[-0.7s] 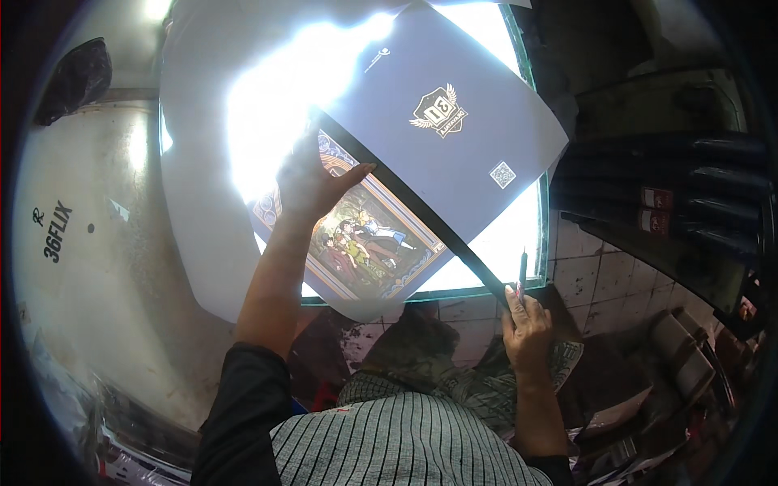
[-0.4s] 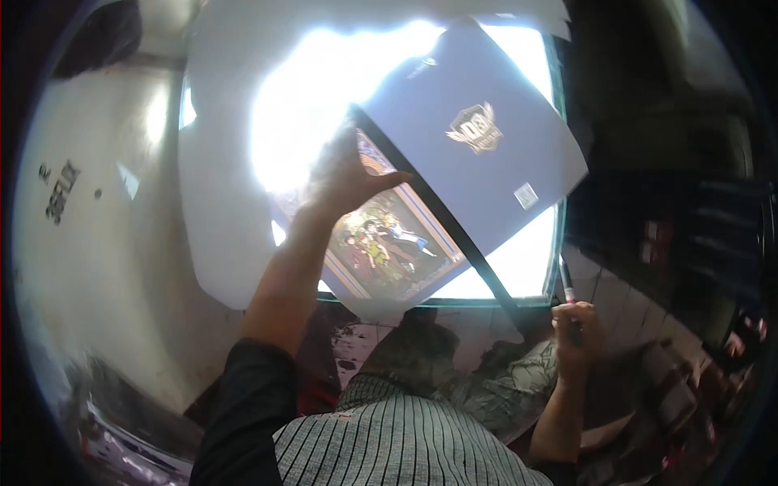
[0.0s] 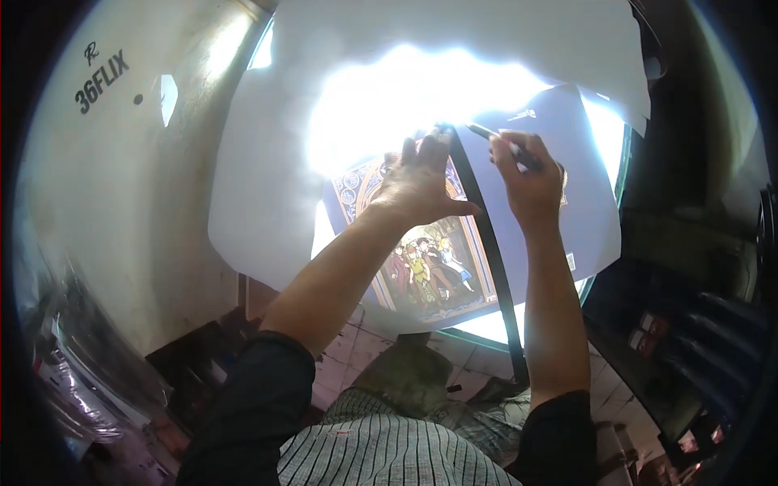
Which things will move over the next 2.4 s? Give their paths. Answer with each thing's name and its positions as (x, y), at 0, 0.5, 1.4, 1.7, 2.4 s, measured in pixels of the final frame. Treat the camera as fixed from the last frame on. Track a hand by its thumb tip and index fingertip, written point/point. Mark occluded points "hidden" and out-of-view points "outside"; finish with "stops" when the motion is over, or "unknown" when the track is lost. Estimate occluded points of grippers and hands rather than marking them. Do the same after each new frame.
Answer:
pen-style craft knife: (506, 145) (533, 200) (543, 283) stops
right hand: (502, 140)/(503, 133) (513, 207)/(522, 192) (515, 294)/(526, 283) stops

